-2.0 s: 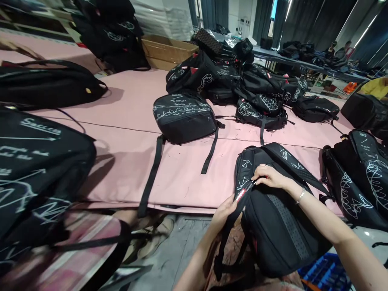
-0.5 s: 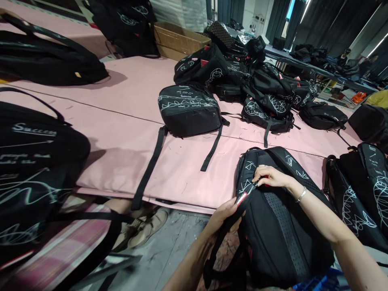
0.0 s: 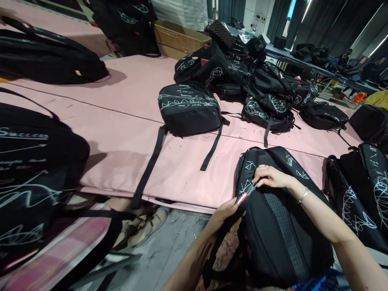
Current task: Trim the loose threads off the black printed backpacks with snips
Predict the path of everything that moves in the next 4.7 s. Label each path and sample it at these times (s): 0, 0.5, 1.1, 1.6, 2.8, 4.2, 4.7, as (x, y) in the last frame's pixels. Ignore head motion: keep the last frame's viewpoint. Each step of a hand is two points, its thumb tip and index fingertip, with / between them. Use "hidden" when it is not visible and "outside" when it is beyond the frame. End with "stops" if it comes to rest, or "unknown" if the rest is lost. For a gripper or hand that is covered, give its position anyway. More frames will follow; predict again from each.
black backpack with white print: (282, 217) (283, 217) (285, 220) (287, 221) stops
small thread snips: (252, 186) (258, 188) (258, 190) (258, 190) (264, 200) (273, 208) (277, 209)
left hand: (240, 205)/(244, 208) (243, 204)/(247, 208) (246, 206)/(250, 203) (247, 207)/(251, 200) (263, 222)/(260, 195) (273, 222)/(267, 196) (274, 219)/(263, 192)
right hand: (257, 188)/(254, 185) (260, 188)/(258, 186) (262, 190)/(261, 188) (262, 192)/(259, 188) (269, 200)/(265, 195) (277, 210)/(274, 205) (283, 210)/(281, 208)

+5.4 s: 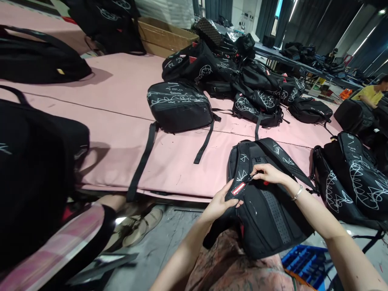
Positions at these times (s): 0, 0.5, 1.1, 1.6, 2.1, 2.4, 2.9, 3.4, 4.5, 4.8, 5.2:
black backpack with white print: (270, 197) (270, 196) (268, 197) (267, 197) (266, 200) (269, 196) (270, 197) (271, 197) (266, 200) (265, 198) (259, 198)
small thread snips: (250, 179) (249, 179) (244, 180) (243, 182) (248, 176) (252, 195) (254, 197) (255, 199) (319, 181) (326, 185) (269, 230)
left hand: (240, 200)/(236, 179) (240, 200)/(237, 179) (241, 200)/(239, 179) (242, 200)/(240, 180) (240, 196)/(234, 180) (234, 190)/(233, 193) (236, 191)/(235, 189) (241, 192)/(239, 189) (256, 231)/(256, 221) (249, 247)/(272, 231) (234, 207)/(241, 200)
right hand: (253, 178)/(252, 177) (252, 177)/(251, 177) (246, 181)/(247, 180) (242, 185)/(243, 184) (250, 178)/(249, 177) (255, 196)/(254, 192) (259, 200)/(256, 195) (258, 201)/(255, 194) (314, 184)/(316, 186) (319, 188)/(318, 192) (260, 232)/(266, 233)

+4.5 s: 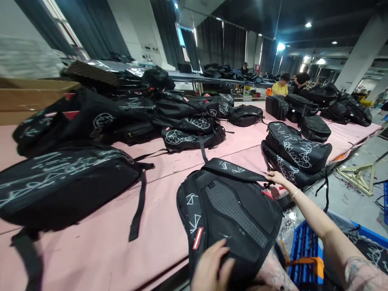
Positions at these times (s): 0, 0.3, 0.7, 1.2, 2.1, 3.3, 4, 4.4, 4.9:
black backpack with white print: (229, 222) (227, 222) (219, 228) (221, 227) (224, 222) (226, 217) (228, 219) stops
small thread snips: (267, 172) (270, 174) (238, 252) (239, 256) (250, 211) (256, 217) (254, 216) (259, 225) (259, 231)
left hand: (227, 265)/(226, 253) (235, 284)/(247, 248) (193, 261)/(201, 244) (236, 212)/(235, 215) (240, 211)/(240, 215) (226, 222)/(227, 226) (245, 252)/(235, 233) (246, 247)/(243, 244) (238, 245)/(239, 249)
right hand: (265, 177)/(268, 177) (264, 180)/(268, 183) (228, 264)/(237, 257) (236, 263)/(238, 260) (253, 213)/(256, 212) (258, 219)/(258, 220) (247, 226)/(251, 232) (251, 234)/(252, 240) (266, 232)/(262, 228)

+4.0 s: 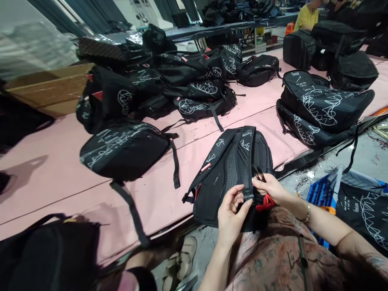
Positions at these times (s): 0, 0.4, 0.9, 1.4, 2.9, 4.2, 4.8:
black backpack with white print: (234, 176) (237, 176) (236, 177) (235, 177) (236, 168) (230, 177) (232, 177)
small thread snips: (259, 175) (264, 182) (264, 187) (262, 192) (256, 214) (258, 187) (273, 205)
left hand: (250, 202)/(242, 187) (251, 199)/(250, 196) (244, 197)/(246, 199) (244, 196)/(246, 197) (254, 187)/(242, 194) (247, 183)/(243, 190) (243, 183)/(244, 187)
right hand: (252, 182)/(258, 187) (255, 189)/(258, 193) (270, 188)/(267, 185) (267, 190)/(266, 190) (257, 207)/(259, 206) (261, 188)/(261, 185) (269, 203)/(268, 206)

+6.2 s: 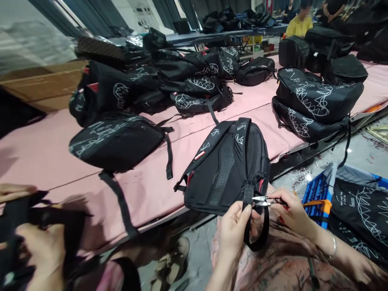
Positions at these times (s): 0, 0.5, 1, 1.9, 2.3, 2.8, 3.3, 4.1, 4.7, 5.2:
black backpack with white print: (229, 166) (232, 166) (234, 164) (233, 165) (235, 164) (234, 163) (232, 163) (233, 157) (239, 153) (243, 146)
small thread snips: (267, 200) (268, 200) (270, 185) (259, 197) (269, 182) (261, 181) (261, 188) (259, 184) (253, 189) (256, 189)
left hand: (254, 207)/(254, 213) (256, 208)/(255, 212) (257, 213)/(262, 208) (247, 208)/(246, 204) (215, 219)/(220, 230) (247, 187)/(243, 192) (239, 174)/(237, 175) (245, 176)/(241, 173) unknown
right hand: (274, 205)/(269, 199) (268, 201)/(265, 199) (258, 190)/(263, 194) (263, 198)/(260, 196) (271, 182)/(267, 182) (259, 183)/(253, 172) (258, 188)/(253, 181) (250, 188)/(250, 185) (251, 190)/(247, 183) (252, 194)/(248, 184)

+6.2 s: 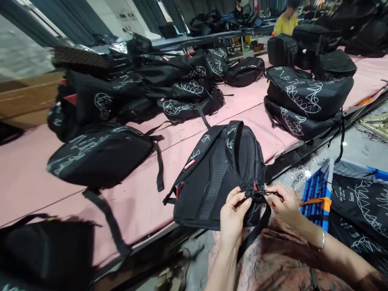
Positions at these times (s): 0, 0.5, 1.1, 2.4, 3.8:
small thread snips: (267, 193) (265, 197) (268, 194) (270, 187) (259, 195)
left hand: (252, 201)/(249, 196) (250, 201)/(250, 198) (250, 201)/(252, 197) (249, 196)/(251, 197) (246, 195)/(248, 189)
right hand: (269, 195)/(266, 194) (265, 198)/(262, 198) (266, 194)/(264, 195) (268, 189)/(265, 186) (265, 197)/(261, 196)

